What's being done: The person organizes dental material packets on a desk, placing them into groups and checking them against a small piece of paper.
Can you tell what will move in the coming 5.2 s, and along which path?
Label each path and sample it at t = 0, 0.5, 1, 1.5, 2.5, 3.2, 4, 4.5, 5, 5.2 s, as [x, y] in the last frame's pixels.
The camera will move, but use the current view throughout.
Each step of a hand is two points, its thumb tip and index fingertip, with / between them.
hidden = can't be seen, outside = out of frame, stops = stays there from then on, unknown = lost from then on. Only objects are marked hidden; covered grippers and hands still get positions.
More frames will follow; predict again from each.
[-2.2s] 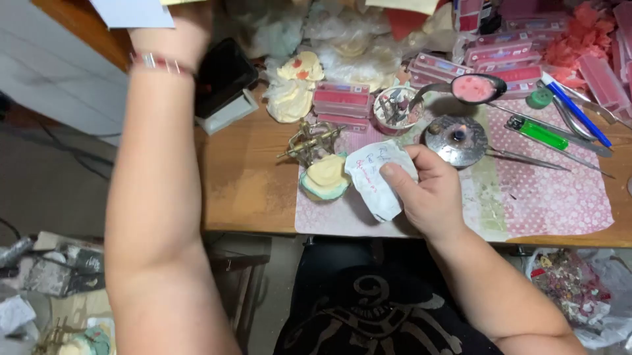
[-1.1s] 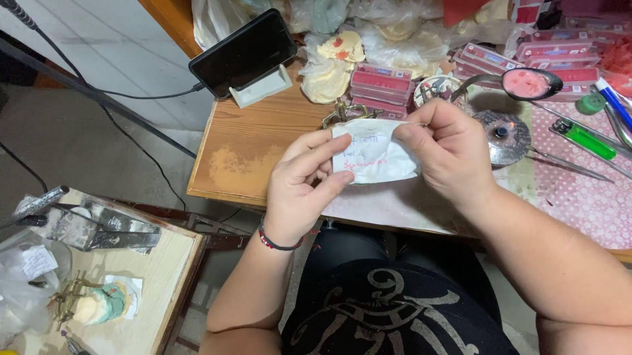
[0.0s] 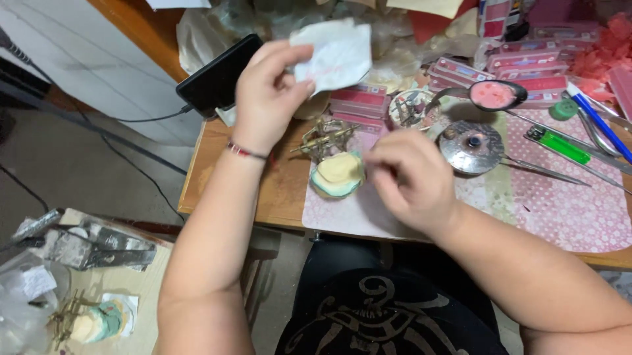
white handwritten paper note: [332, 55] [370, 47] stops
teal and yellow dental cast on brass articulator: [337, 172] [337, 172] [334, 176] [331, 181] [328, 194] [315, 188] [318, 188] [314, 186] [281, 171] [190, 176]
left hand: [309, 84]/[311, 55] [336, 78]/[340, 60] [337, 215]/[323, 160] [342, 206]/[312, 151] [337, 206]/[310, 169] [326, 207]/[283, 161] [335, 205]/[296, 155] [329, 206]/[289, 153] [305, 204]/[255, 149] [228, 199]/[154, 162]
right hand: [373, 158]/[370, 150] [374, 154]/[368, 146] [351, 200]/[332, 143] [353, 210]/[340, 138] [362, 210]/[331, 148] [343, 214]/[364, 130] [343, 223]/[374, 140] [348, 214]/[377, 118] [340, 197]/[340, 137] [326, 215]/[335, 148]

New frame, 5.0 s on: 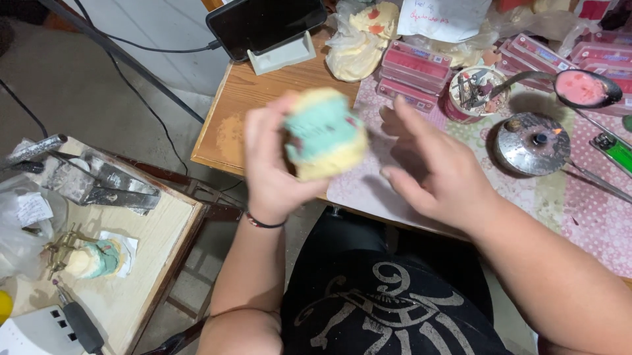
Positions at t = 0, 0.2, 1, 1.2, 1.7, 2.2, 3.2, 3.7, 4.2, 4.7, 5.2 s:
teal and yellow dental cast on brass articulator: [324, 133] [226, 118] [340, 146] [376, 145] [374, 142] [373, 141] [372, 140] [368, 141] stops
pink denture teeth packet: hidden hidden hidden hidden hidden hidden outside [515, 202] stops
left hand: [339, 175]/[297, 102] [260, 154]/[183, 95] [344, 178]/[314, 99] [373, 173]/[358, 103] [374, 166]/[355, 115] [374, 170]/[354, 112] [374, 167]/[354, 107] [366, 169]/[347, 108] stops
right hand: [381, 174]/[406, 104] [354, 190]/[376, 118] [325, 260]/[330, 254] [503, 195]/[503, 196] outside outside outside outside outside outside outside

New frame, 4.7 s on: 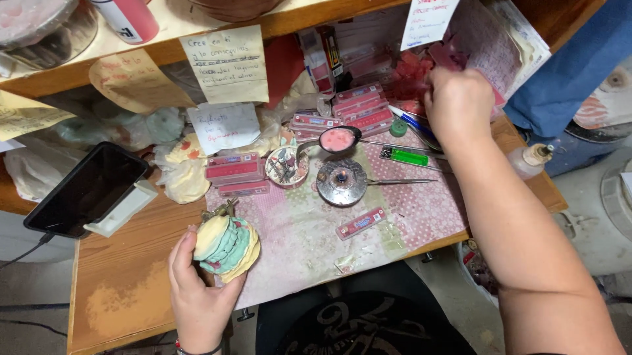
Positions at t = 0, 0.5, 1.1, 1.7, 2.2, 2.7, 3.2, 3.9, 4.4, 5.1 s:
pink denture teeth packet: hidden hidden hidden [379, 67] [386, 56] [389, 117] [393, 197] [398, 207] stops
pink denture teeth packet: hidden hidden hidden hidden hidden hidden hidden hidden [385, 56] [397, 202]
right hand: [432, 90]/[440, 88] [410, 73]/[396, 68] [391, 94]/[395, 86] [399, 69]/[408, 56] [412, 54]/[420, 38] [411, 58]/[416, 37] [421, 188]/[409, 171] [383, 59]/[380, 60] [401, 64]/[392, 55] [418, 188]/[416, 187]

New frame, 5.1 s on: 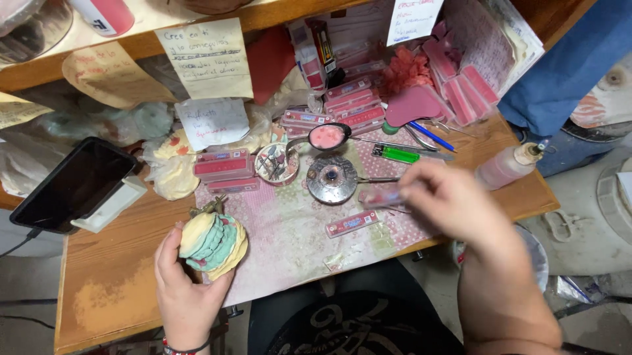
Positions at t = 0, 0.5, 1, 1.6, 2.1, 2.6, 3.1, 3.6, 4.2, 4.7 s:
pink denture teeth packet: [385, 197] [367, 203] stops
clear packet with red wax strip: [360, 117] [360, 117] [360, 117] [360, 117] [360, 117] [363, 127] [365, 142] stops
right hand: [405, 184]/[404, 183] [397, 68]/[385, 59] [381, 64]/[374, 44] [389, 44]/[398, 27] [370, 69]/[361, 73] [373, 69]/[364, 66] [381, 74]/[377, 65] [382, 83]/[378, 73] [389, 70]/[382, 62] [384, 62]/[384, 55]

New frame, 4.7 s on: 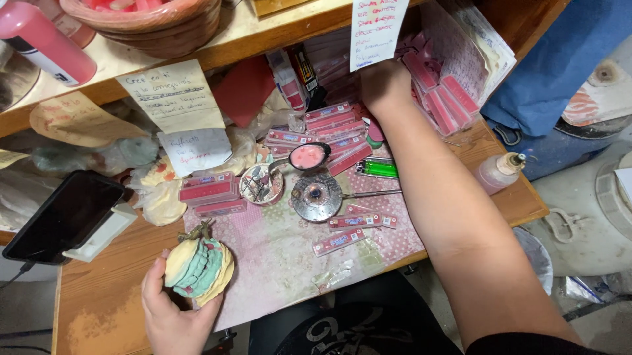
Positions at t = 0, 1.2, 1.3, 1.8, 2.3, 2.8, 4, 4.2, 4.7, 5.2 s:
teal and yellow dental cast on brass articulator: [199, 269] [202, 267] [202, 267] [202, 264] [201, 265] [197, 265] [219, 275] stops
pink denture teeth packet: hidden hidden hidden hidden [346, 67] [363, 119] [317, 254] [315, 256] [263, 290] [132, 295]
left hand: [218, 285]/[158, 261] [217, 288]/[162, 258] [217, 287]/[162, 258] [217, 284]/[161, 256] [217, 284]/[160, 256] [227, 292]/[151, 259] [304, 270]/[302, 252] [302, 271]/[298, 255] [254, 310]/[256, 292] [138, 309]/[108, 296]
right hand: [367, 77]/[367, 69] [340, 54]/[339, 57] [337, 52]/[335, 53] [347, 71]/[343, 59] [347, 71]/[348, 41] [393, 119]/[383, 85] [358, 213]/[360, 195] [359, 219]/[367, 202] [379, 199]/[395, 199] [374, 232]/[373, 208]

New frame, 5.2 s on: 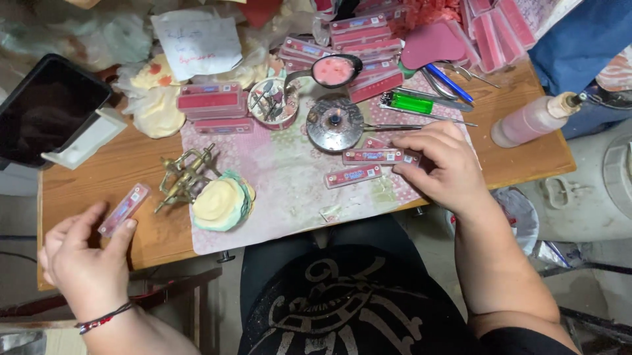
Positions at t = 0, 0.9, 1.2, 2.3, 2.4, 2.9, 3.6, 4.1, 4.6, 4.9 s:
pink denture teeth packet: [353, 177] hidden hidden [333, 159] [336, 161] [343, 161] [364, 169] [76, 166] [103, 180] [100, 183]
pink denture teeth packet: [393, 153] [393, 153] [393, 153] [394, 153] [393, 154] [405, 144] [370, 177] [81, 169] [118, 183] [116, 186]
pink denture teeth packet: [371, 156] [368, 175] [352, 172] [357, 175] [357, 175] [362, 179] [367, 176] [73, 162] [119, 176] [117, 179]
left hand: [130, 224]/[97, 208] [353, 188]/[347, 158] [334, 185]/[332, 165] [322, 175]/[322, 157] [323, 175]/[327, 157] [347, 195]/[338, 157] [360, 187]/[361, 164] [109, 189]/[100, 173] [123, 199]/[96, 166] [104, 202]/[70, 173]
right hand: [392, 169]/[396, 143] [390, 181]/[408, 145] [400, 170]/[422, 124] [411, 162]/[424, 133] [409, 162]/[422, 133] [413, 156]/[424, 135] [379, 188]/[381, 150] [414, 171]/[427, 128] [410, 98]/[413, 85] outside

